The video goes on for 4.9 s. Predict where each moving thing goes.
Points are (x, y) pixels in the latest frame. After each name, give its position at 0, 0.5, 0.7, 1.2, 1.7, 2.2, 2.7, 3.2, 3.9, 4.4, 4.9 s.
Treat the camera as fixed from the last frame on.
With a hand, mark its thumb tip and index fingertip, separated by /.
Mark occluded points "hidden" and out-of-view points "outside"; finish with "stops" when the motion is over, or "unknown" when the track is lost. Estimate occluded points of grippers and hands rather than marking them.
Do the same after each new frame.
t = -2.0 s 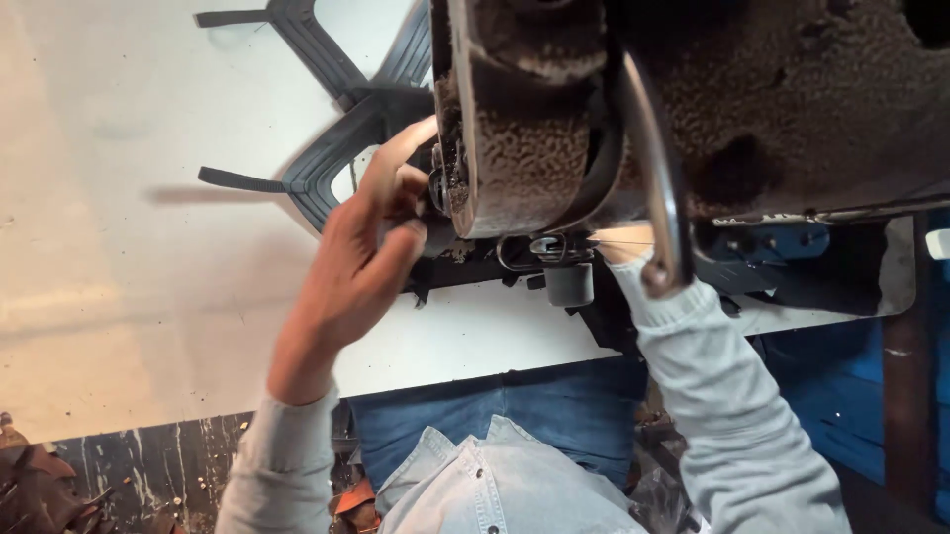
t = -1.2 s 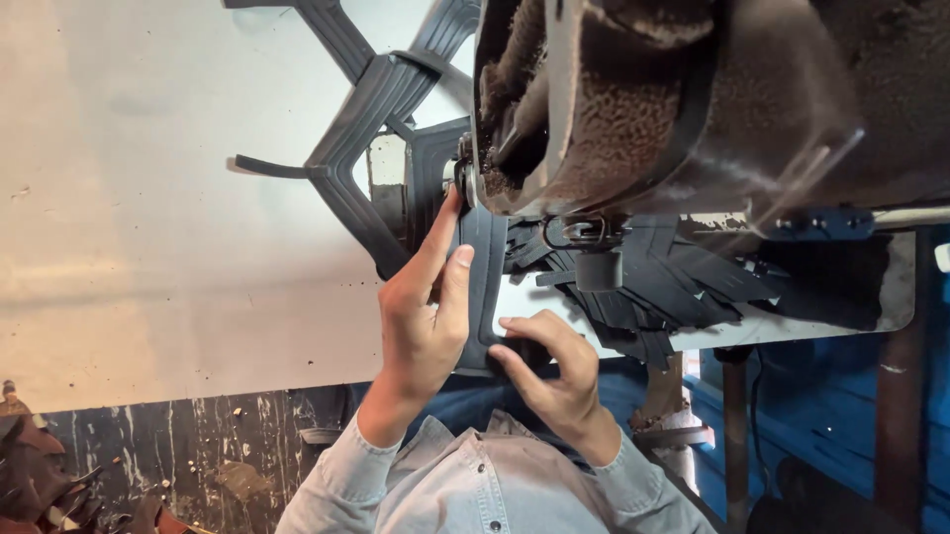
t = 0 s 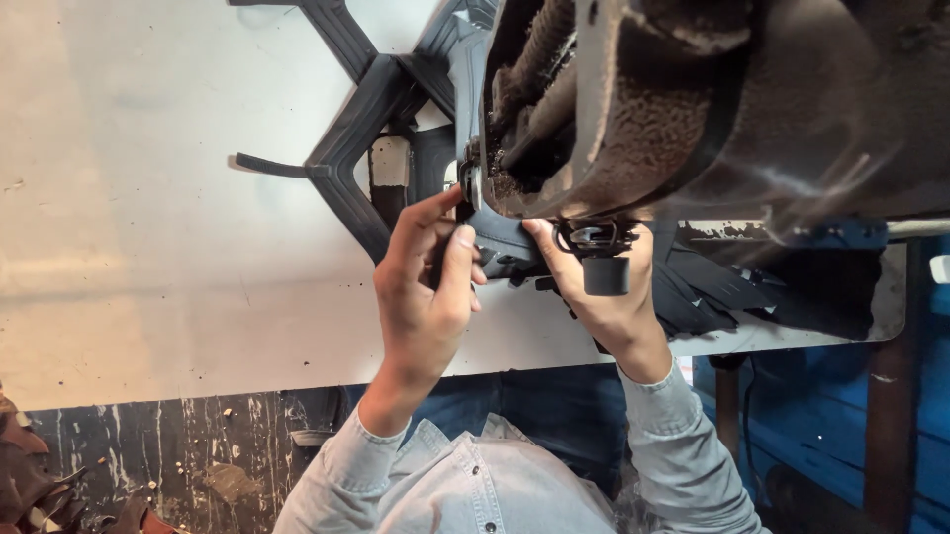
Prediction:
black V-shaped leather strap: (490, 234) (492, 231) (486, 217) (469, 150) (463, 109) (441, 97) (441, 97) (441, 97) (441, 97) (441, 97) hidden
black V-shaped leather strap: hidden hidden hidden hidden (656, 273) (475, 321) (475, 328) (478, 274) (484, 230) (466, 208) (457, 123)
left hand: (468, 236)/(460, 193) (460, 203)/(449, 151) (459, 283)/(447, 233) (460, 274)/(454, 226) (459, 224)/(452, 172) (463, 293)/(458, 244) (455, 246)/(444, 196) (460, 288)/(439, 233) (459, 221)/(445, 166) (452, 273)/(439, 223) (457, 196)/(440, 161)
right hand: (545, 241)/(535, 225) (497, 281)/(517, 226) (493, 294)/(514, 234) (540, 292)/(550, 250) (629, 295)/(666, 264) (476, 389)/(485, 370) (501, 352)/(502, 337) (528, 278)/(519, 257) (487, 271)/(504, 224) (501, 240)/(501, 217) (501, 239)/(501, 215)

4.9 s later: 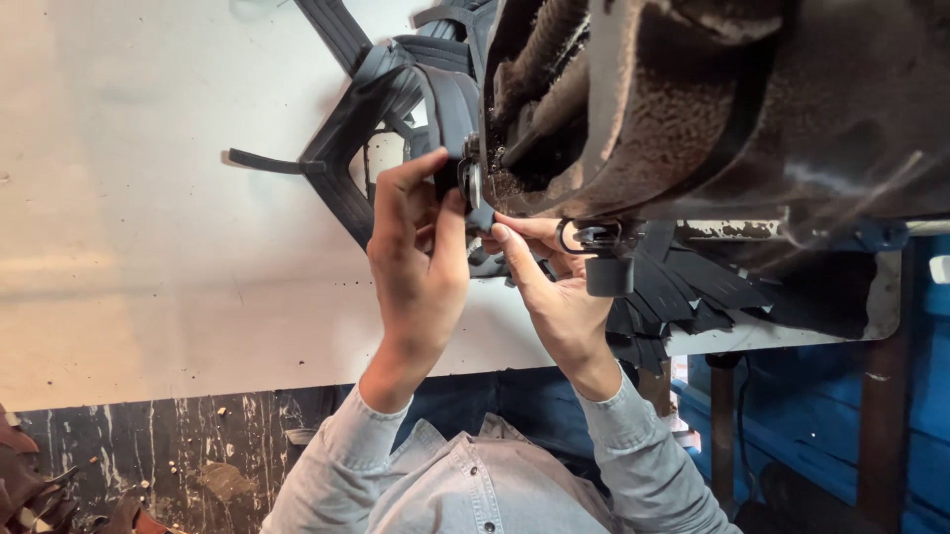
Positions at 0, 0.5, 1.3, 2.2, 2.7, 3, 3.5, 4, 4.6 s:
black V-shaped leather strap: (457, 119) (452, 144) (458, 245) (460, 273) (446, 195) (428, 139) (463, 266) (456, 258) (446, 144)
left hand: (457, 195)/(440, 158) (457, 143)/(473, 138) (442, 281)/(420, 204) (447, 290)/(426, 225) (443, 201)/(434, 131) (434, 186)/(427, 133) (453, 247)/(447, 200) (452, 323)/(423, 255) (448, 215)/(434, 158)
right hand: (502, 238)/(502, 214) (520, 251)/(520, 231) (492, 253)/(492, 221) (494, 237)/(489, 211) (499, 246)/(494, 229) (538, 250)/(523, 224) (488, 253)/(492, 225) (488, 245)/(486, 219) (503, 246)/(499, 232)

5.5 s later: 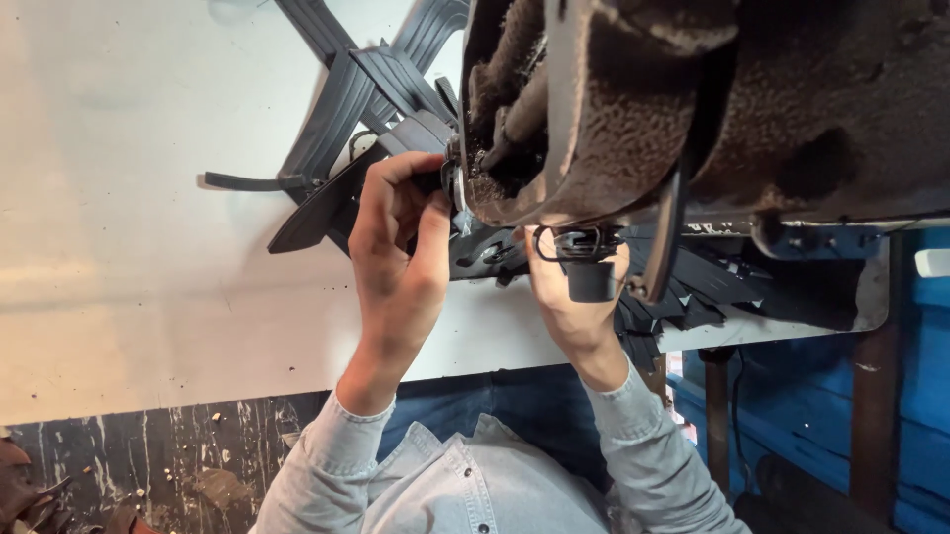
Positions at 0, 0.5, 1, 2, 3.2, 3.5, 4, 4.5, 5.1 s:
black V-shaped leather strap: (378, 163) (451, 230) (480, 304) (480, 281) (481, 246) (472, 195) (458, 74) (442, 119) (442, 119)
bundle of black leather straps: (661, 282) (661, 282) (661, 282) (661, 282) (661, 282) (661, 282) (661, 282) (616, 271) (624, 270)
stack of stitched black straps: (307, 169) (307, 169) (307, 169) (307, 169) (307, 169) (307, 169) (307, 169) (324, 165) (299, 108)
left hand: (445, 193)/(438, 165) (442, 179)/(454, 137) (454, 233)/(448, 174) (464, 298)/(453, 243) (455, 282)/(447, 235) (454, 292)/(447, 244) (454, 206)/(452, 169) (385, 183)/(340, 134) (346, 133)/(296, 79)
right hand: (530, 226)/(524, 228) (602, 237)/(605, 229) (483, 351)/(504, 313) (517, 289)/(517, 259) (491, 292)/(513, 231) (487, 297)/(506, 231) (496, 248)/(503, 199) (574, 267)/(615, 231) (577, 311)/(613, 264)

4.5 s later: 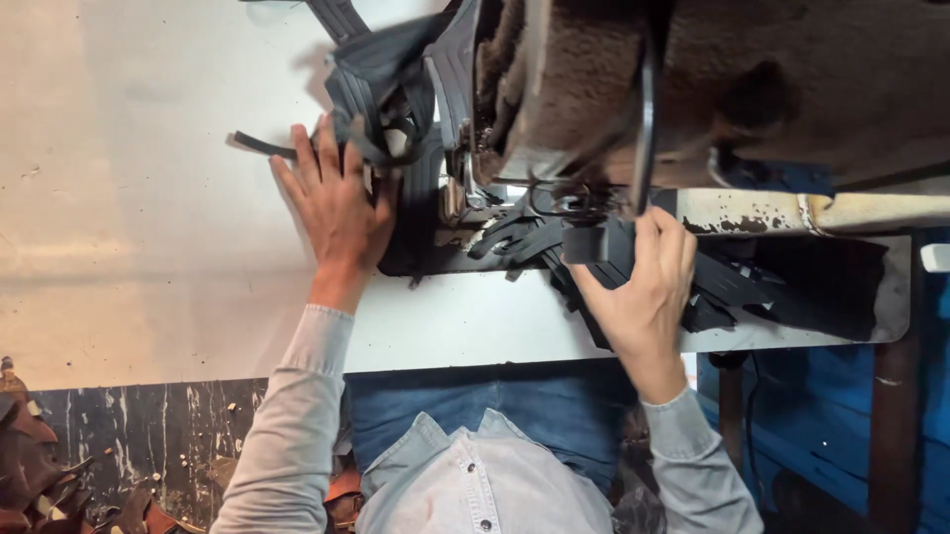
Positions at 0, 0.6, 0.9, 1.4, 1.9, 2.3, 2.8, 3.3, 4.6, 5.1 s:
bundle of black leather straps: (609, 252) (619, 256) (650, 233) (693, 251) (639, 253) (693, 246) (603, 265) (603, 271) (631, 257) (635, 283)
black V-shaped leather strap: hidden hidden hidden hidden hidden hidden hidden hidden (652, 240) (539, 340)
stack of stitched black straps: (338, 148) (323, 101) (337, 106) stops
left hand: (395, 169)/(355, 119) (362, 120)/(318, 67) (364, 119)/(319, 67) (371, 120)/(326, 68) (368, 118)/(321, 65) (358, 121)/(312, 67) (369, 120)/(324, 66) (378, 116)/(332, 63) (371, 121)/(325, 67) (370, 171)/(336, 131)
right hand: (571, 253)/(612, 219) (574, 301)/(611, 254) (671, 264)/(685, 240) (715, 275)/(783, 212) (642, 311)/(691, 238) (691, 282)/(764, 225) (597, 327)/(632, 261) (557, 337)/(616, 269) (535, 325)/(556, 268) (517, 411)/(550, 370)

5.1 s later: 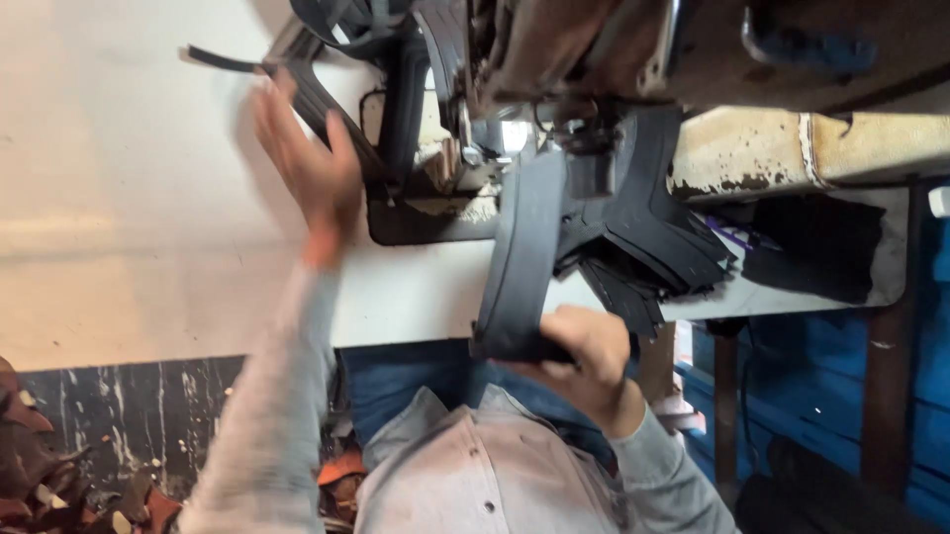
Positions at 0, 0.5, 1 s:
black V-shaped leather strap: (520, 289) (462, 285) (465, 263)
left hand: (340, 126)/(301, 83) (457, 218)/(445, 178) (458, 167)/(444, 131)
right hand: (500, 363)/(531, 318) (458, 359)/(468, 330) (479, 301)/(485, 288)

